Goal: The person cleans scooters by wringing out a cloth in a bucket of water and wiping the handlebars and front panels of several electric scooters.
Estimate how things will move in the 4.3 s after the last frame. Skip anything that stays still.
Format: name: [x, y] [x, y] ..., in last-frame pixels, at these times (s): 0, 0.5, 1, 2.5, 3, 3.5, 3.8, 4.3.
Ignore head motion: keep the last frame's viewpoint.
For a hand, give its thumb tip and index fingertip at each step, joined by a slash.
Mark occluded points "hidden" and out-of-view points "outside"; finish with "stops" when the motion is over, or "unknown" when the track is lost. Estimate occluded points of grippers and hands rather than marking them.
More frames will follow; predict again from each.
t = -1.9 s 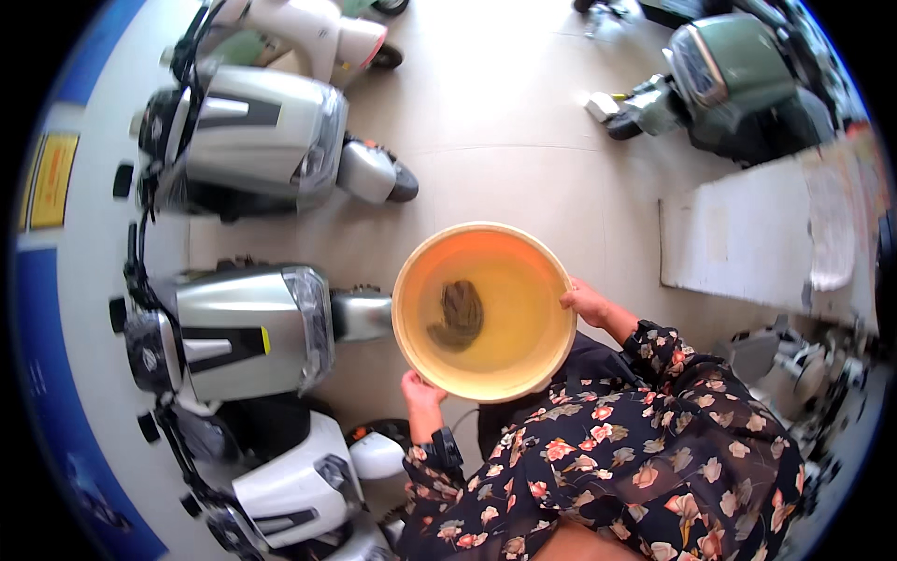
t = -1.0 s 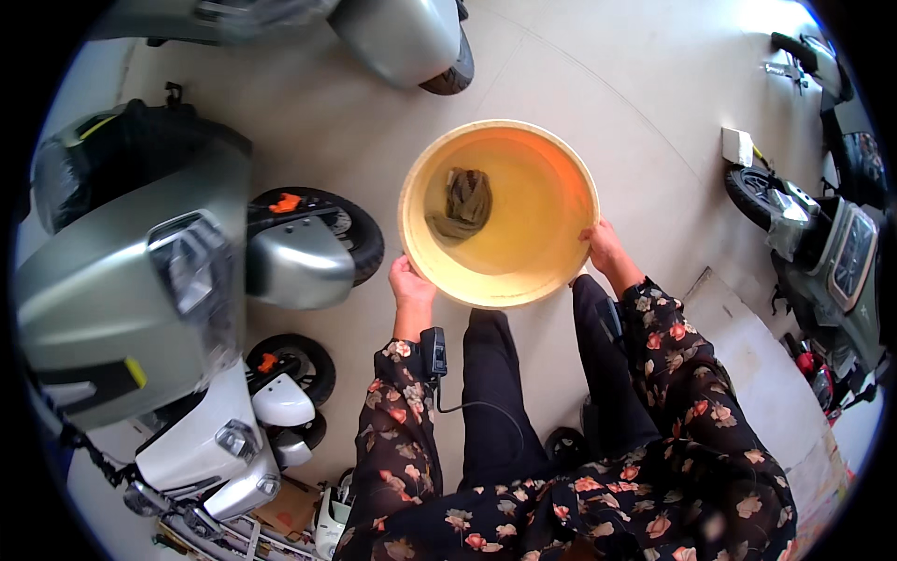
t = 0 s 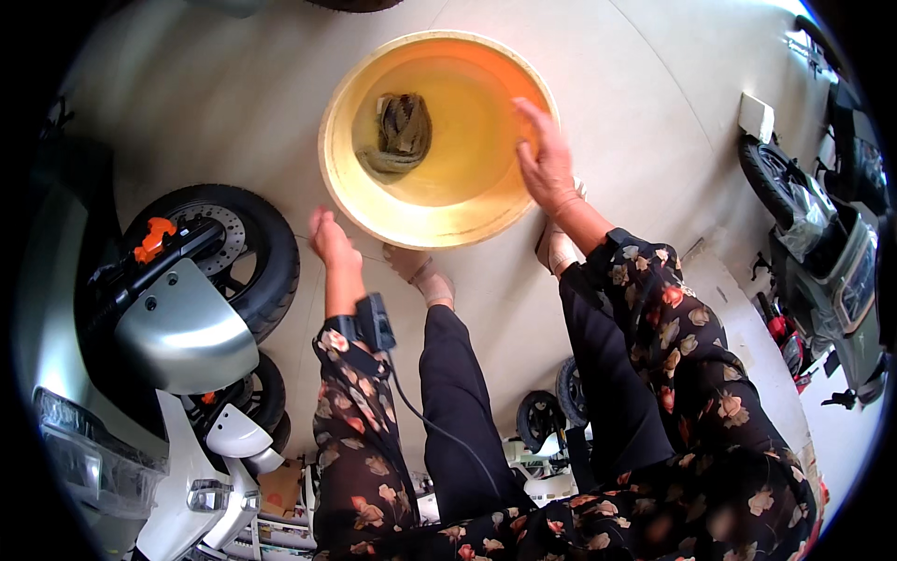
olive green striped cloth: [399, 133] [410, 116] [453, 149] [469, 148] [437, 123] [453, 155] [469, 157] [444, 160]
left hand: [334, 203]/[331, 196] [424, 160]/[403, 128] [474, 174]/[450, 150] [436, 134]/[440, 147] [419, 152]/[407, 127] [449, 163]/[435, 130] [466, 181]/[455, 149] [445, 194]/[428, 132]
right hand: [516, 137]/[519, 102] [459, 132]/[464, 131] [443, 119]/[424, 138] [457, 117]/[448, 126] [485, 135]/[470, 92] [474, 188]/[467, 163] [459, 184]/[478, 117] [448, 183]/[446, 139]

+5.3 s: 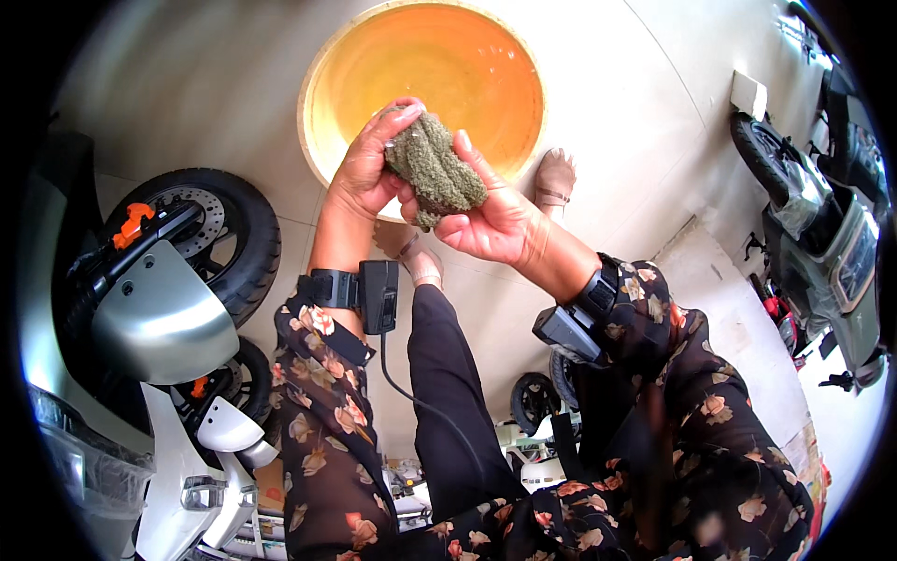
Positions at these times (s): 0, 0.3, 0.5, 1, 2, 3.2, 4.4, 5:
olive green striped cloth: [432, 165] [434, 158] [437, 157] [443, 144] [488, 220] outside hidden outside
left hand: [409, 102]/[426, 101] [440, 109]/[455, 108] [445, 115]/[453, 120] [445, 112]/[449, 100] [485, 132]/[496, 128] outside/[450, 554] unknown
right hand: [461, 133]/[405, 165] [415, 176]/[414, 178] [410, 179]/[417, 182] [447, 164]/[450, 147] [460, 193]/[453, 204] outside/[480, 549] unknown

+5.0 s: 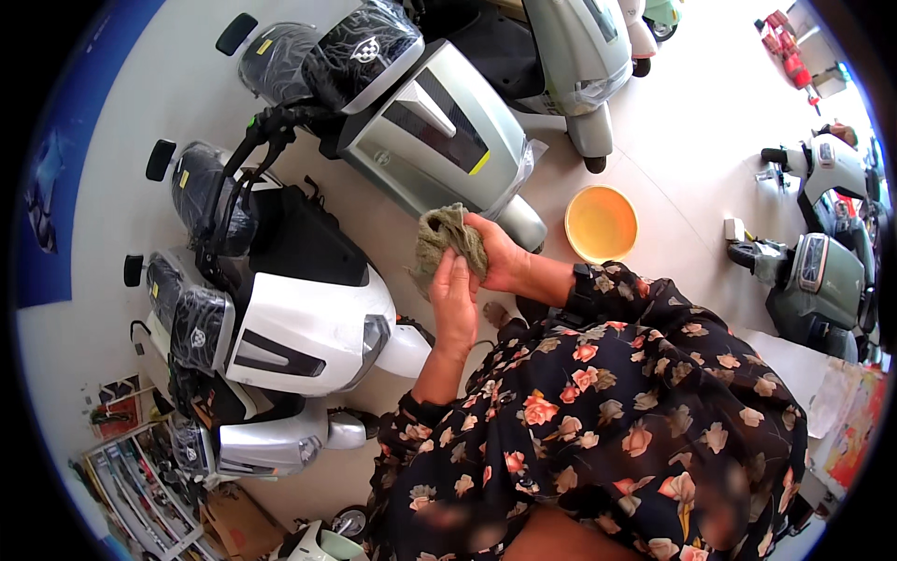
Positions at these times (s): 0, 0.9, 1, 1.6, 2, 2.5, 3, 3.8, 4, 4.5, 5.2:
olive green striped cloth: [448, 247] [426, 97] [445, 80] [459, 57] [463, 73] [507, 107] [458, 73] [430, 121] [400, 152] [455, 184] [255, 203]
left hand: [457, 258]/[459, 235] [222, 151]/[220, 146] [232, 147]/[233, 146] [234, 145]/[235, 147] [233, 146]/[237, 148] [229, 154]/[229, 151] [224, 152]/[223, 151] [224, 164]/[225, 164] [225, 160]/[228, 161] [359, 221]/[361, 208] [266, 197]/[254, 195]
right hand: [457, 213]/[435, 225] [396, 105]/[403, 86] [410, 76]/[423, 61] [416, 68]/[429, 64] [426, 91]/[431, 69] [495, 94]/[504, 91] [418, 81]/[427, 57] [384, 152]/[386, 125] [382, 206]/[368, 188] [440, 197]/[430, 191] [387, 177]/[360, 165]

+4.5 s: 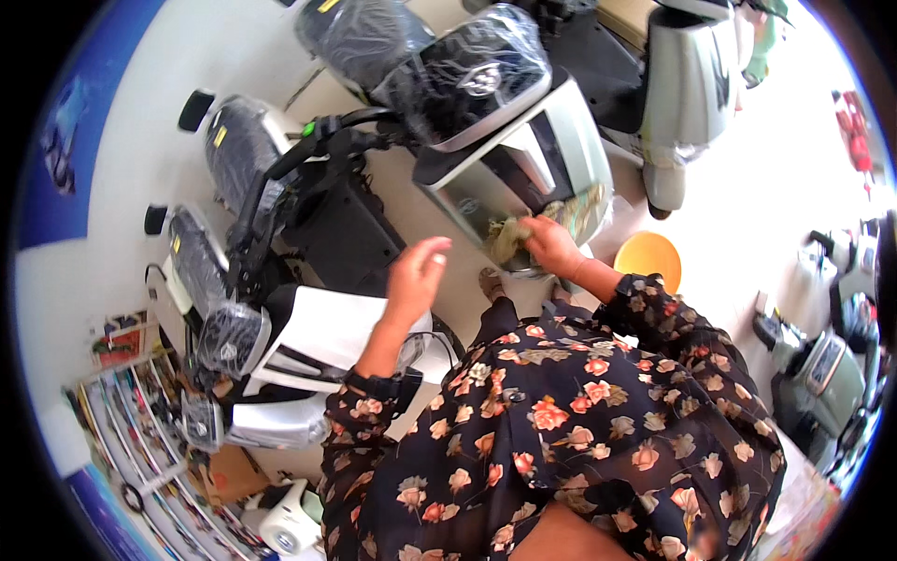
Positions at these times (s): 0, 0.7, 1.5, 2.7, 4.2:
olive green striped cloth: [547, 226] [315, 214] [321, 198] [287, 205] [282, 276]
left hand: [439, 258]/[442, 239] [329, 211]/[312, 202] [319, 187]/[297, 176] [279, 172]/[268, 182] [295, 290]/[276, 267]
right hand: [528, 236]/[517, 225] [479, 213]/[450, 194] [493, 217]/[461, 197] [489, 218]/[461, 195] [501, 211]/[474, 188]

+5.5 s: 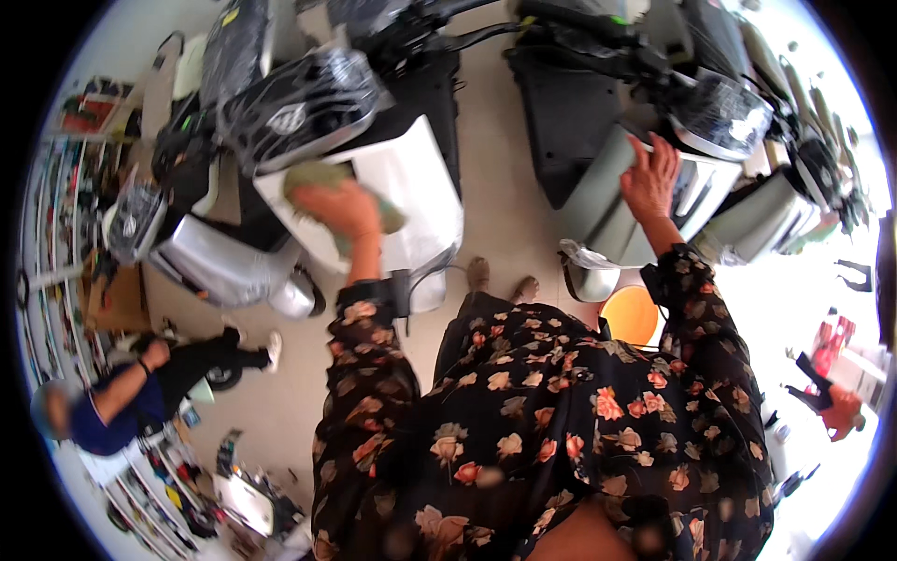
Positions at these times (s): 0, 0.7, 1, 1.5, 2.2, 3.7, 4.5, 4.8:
olive green striped cloth: [341, 201] [361, 246] [410, 272] [454, 150] [657, 273] [719, 412] [761, 318] [772, 282]
left hand: [343, 179]/[309, 179] [342, 235]/[321, 239] [382, 262]/[391, 255] [434, 131]/[452, 129] [629, 258]/[635, 256] [703, 405]/[712, 396] [768, 312]/[766, 299] [783, 277]/[778, 259]
right hand: [632, 169]/[633, 135] [635, 170]/[635, 137] [633, 165]/[631, 130] [600, 157]/[611, 116] [686, 297]/[688, 282] [745, 414]/[741, 406] [728, 427]/[727, 418] [737, 414]/[736, 404]

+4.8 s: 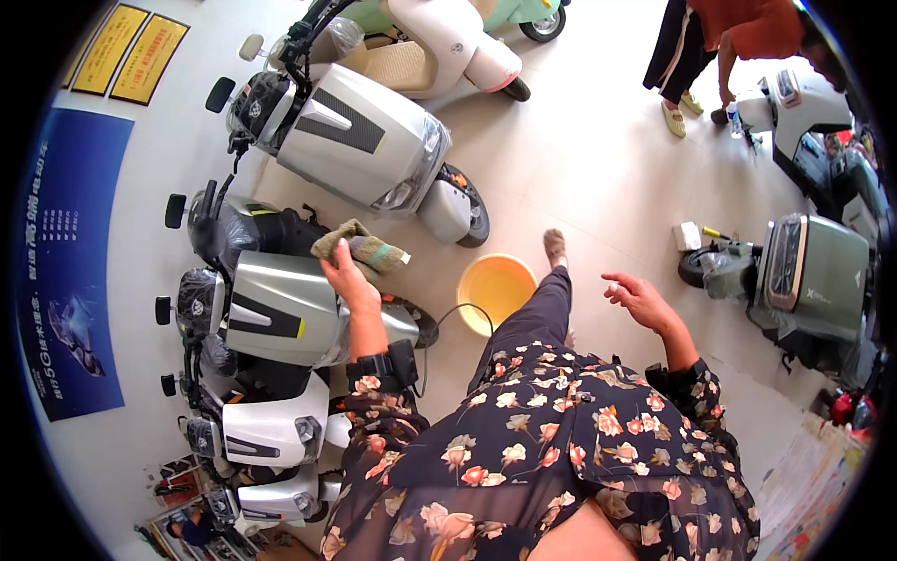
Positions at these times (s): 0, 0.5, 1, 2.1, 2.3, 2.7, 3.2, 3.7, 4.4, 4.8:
olive green striped cloth: [359, 248] [363, 174] [332, 159] [314, 179] [312, 184] [383, 174] [353, 199] [317, 194] [389, 165] [411, 67]
left hand: [339, 244]/[333, 238] [363, 173]/[349, 181] [326, 148]/[304, 156] [295, 158]/[300, 160] [283, 164]/[285, 171] [376, 170]/[351, 178] [322, 193]/[321, 208] [293, 171]/[293, 181] [363, 159]/[377, 162] [325, 126]/[324, 127]
right hand: [614, 292]/[603, 283] [617, 173]/[610, 174] [572, 109]/[566, 112] [539, 97]/[536, 100] [539, 95]/[535, 98] [550, 110]/[547, 112] [545, 106]/[540, 107] [547, 100]/[543, 102] [439, 112]/[420, 101] [409, 51]/[404, 66]

